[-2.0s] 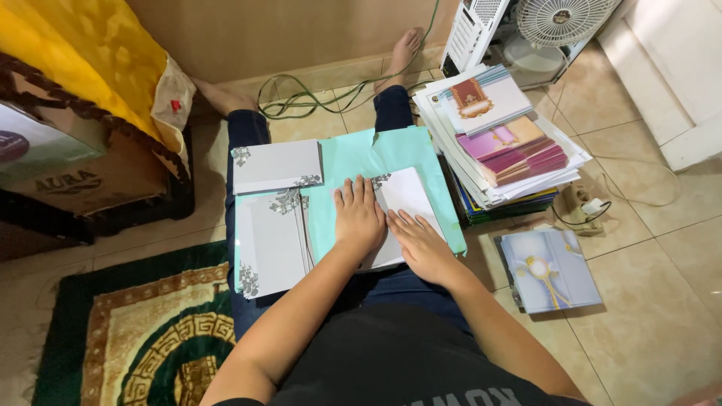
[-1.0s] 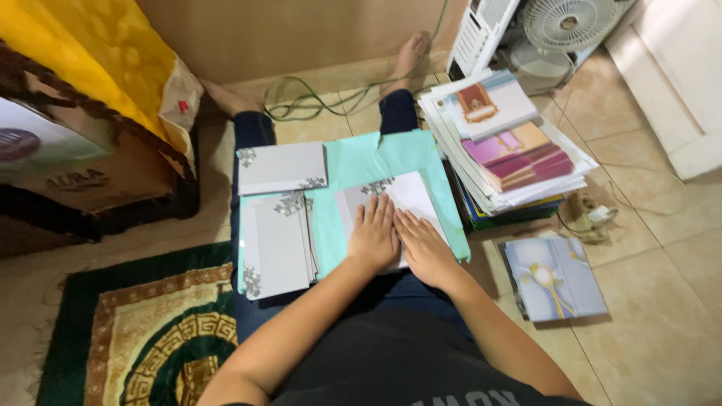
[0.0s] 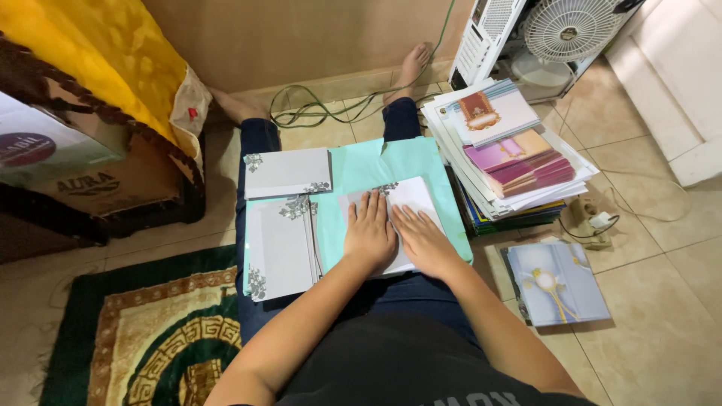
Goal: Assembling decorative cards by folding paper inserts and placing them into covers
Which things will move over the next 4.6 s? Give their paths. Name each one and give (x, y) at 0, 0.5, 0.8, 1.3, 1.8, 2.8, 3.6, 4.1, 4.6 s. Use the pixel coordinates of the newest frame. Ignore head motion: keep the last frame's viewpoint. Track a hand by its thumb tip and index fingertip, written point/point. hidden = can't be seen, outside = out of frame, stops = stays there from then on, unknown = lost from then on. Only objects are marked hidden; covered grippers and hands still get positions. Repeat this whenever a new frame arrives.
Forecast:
left hand: (390, 225)/(383, 198) (389, 225)/(382, 198) (389, 225)/(385, 198) (388, 222)/(378, 196) (387, 223)/(376, 196) (388, 218)/(378, 196) (394, 238)/(388, 210) (406, 267)/(403, 233) (399, 278)/(397, 249)
right hand: (406, 240)/(389, 215) (398, 223)/(384, 198) (400, 228)/(389, 202) (396, 223)/(386, 197) (409, 249)/(391, 226) (402, 236)/(391, 212) (407, 236)/(395, 213) (409, 226)/(395, 210) (410, 224)/(395, 211)

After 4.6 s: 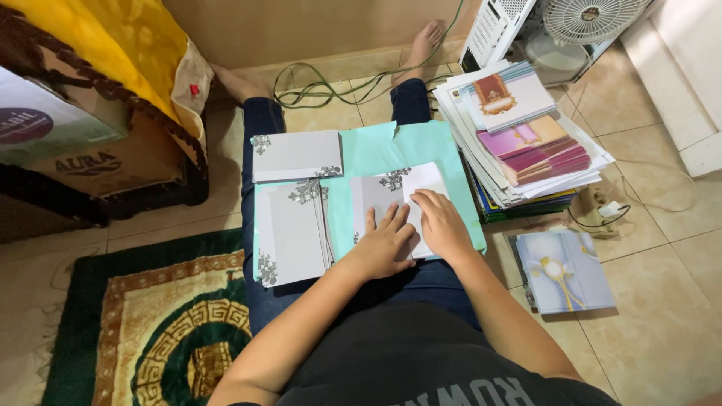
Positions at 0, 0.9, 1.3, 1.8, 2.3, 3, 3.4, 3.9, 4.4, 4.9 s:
left hand: (413, 266)/(412, 236) (357, 273)/(351, 238) (419, 227)/(426, 193) (411, 229)/(410, 203) (411, 214)/(411, 202) (421, 219)/(411, 205) (420, 223)/(411, 210) (414, 223)/(411, 211) (413, 215)/(413, 209) (410, 216)/(410, 208)
right hand: (425, 211)/(410, 198) (420, 214)/(413, 198) (426, 218)/(415, 195) (447, 211)/(454, 197) (424, 213)/(414, 207) (454, 209)/(444, 209) (446, 222)/(433, 223) (445, 218)/(454, 206) (429, 226)/(417, 223) (433, 224)/(420, 221)

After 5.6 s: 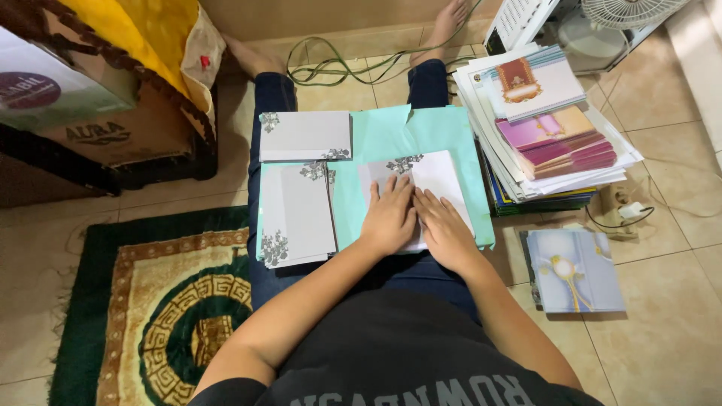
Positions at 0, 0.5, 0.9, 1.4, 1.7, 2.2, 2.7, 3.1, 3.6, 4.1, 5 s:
left hand: (415, 211)/(413, 186) (413, 201)/(414, 172) (411, 195)/(412, 167) stops
right hand: (426, 225)/(412, 198) (429, 226)/(416, 204) (430, 229)/(415, 204) (420, 195)/(408, 168) (426, 221)/(417, 192) (417, 191)/(409, 165) (422, 206)/(412, 177) (423, 209)/(413, 183) (416, 187)/(406, 160) (425, 222)/(411, 195) (426, 222)/(416, 195)

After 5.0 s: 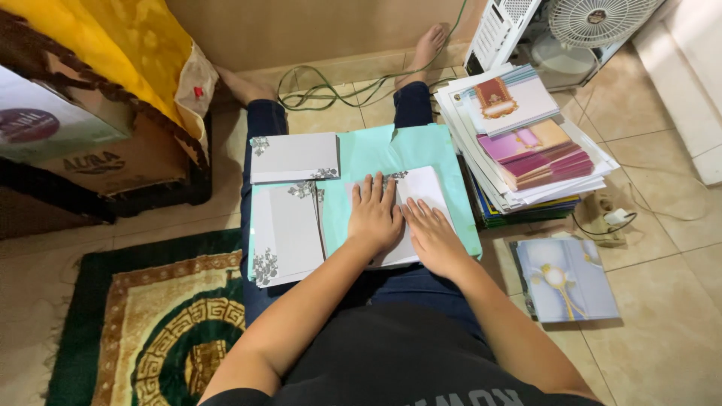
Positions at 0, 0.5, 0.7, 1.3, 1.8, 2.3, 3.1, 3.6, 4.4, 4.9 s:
right hand: (414, 234)/(403, 208) (413, 233)/(401, 206) (418, 247)/(406, 218) (413, 225)/(396, 199) (412, 221)/(394, 200) (416, 238)/(398, 214) (415, 241)/(403, 214) (415, 242)/(404, 213) (415, 237)/(396, 212) (402, 200)/(390, 176)

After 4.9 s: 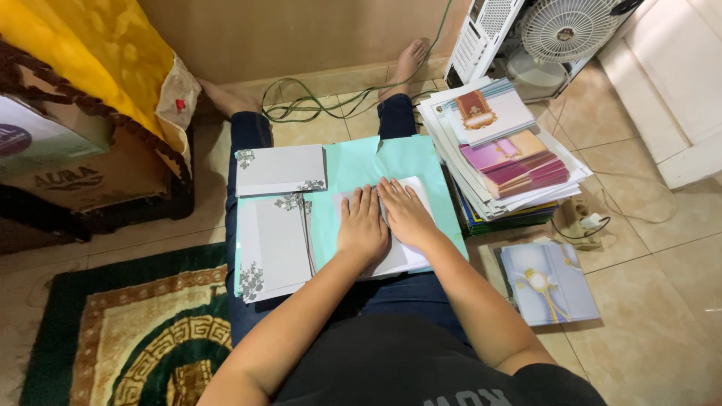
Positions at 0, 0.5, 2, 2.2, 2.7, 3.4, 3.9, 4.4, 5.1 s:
right hand: (390, 210)/(377, 186) (405, 256)/(393, 228) (403, 247)/(383, 222) (399, 231)/(379, 207) (403, 245)/(389, 219) (395, 223)/(384, 199) (391, 213)/(379, 190) (405, 256)/(388, 230) (405, 256)/(393, 228)

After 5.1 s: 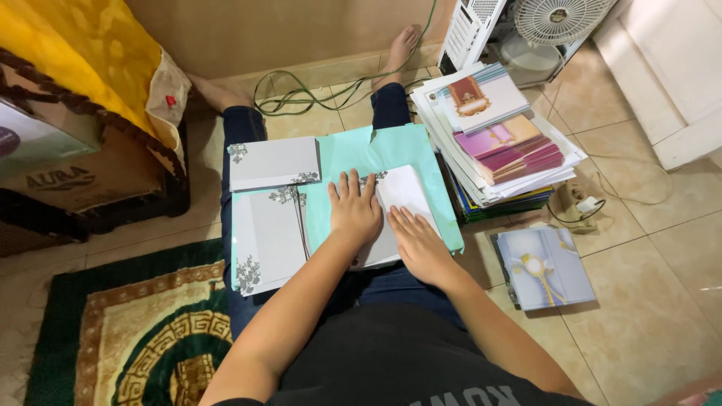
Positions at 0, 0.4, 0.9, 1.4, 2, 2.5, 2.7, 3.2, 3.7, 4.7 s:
left hand: (374, 198)/(371, 176) (382, 216)/(373, 191) (377, 201)/(367, 177) (377, 209)/(368, 184) (387, 217)/(381, 192) (379, 211)/(367, 185) stops
right hand: (400, 244)/(387, 217) (388, 212)/(376, 186) (401, 243)/(388, 215) (391, 219)/(378, 194) (389, 206)/(379, 180) (393, 225)/(384, 199) (379, 195)/(369, 172) (398, 241)/(385, 214) (387, 211)/(374, 187) (401, 241)/(380, 215)

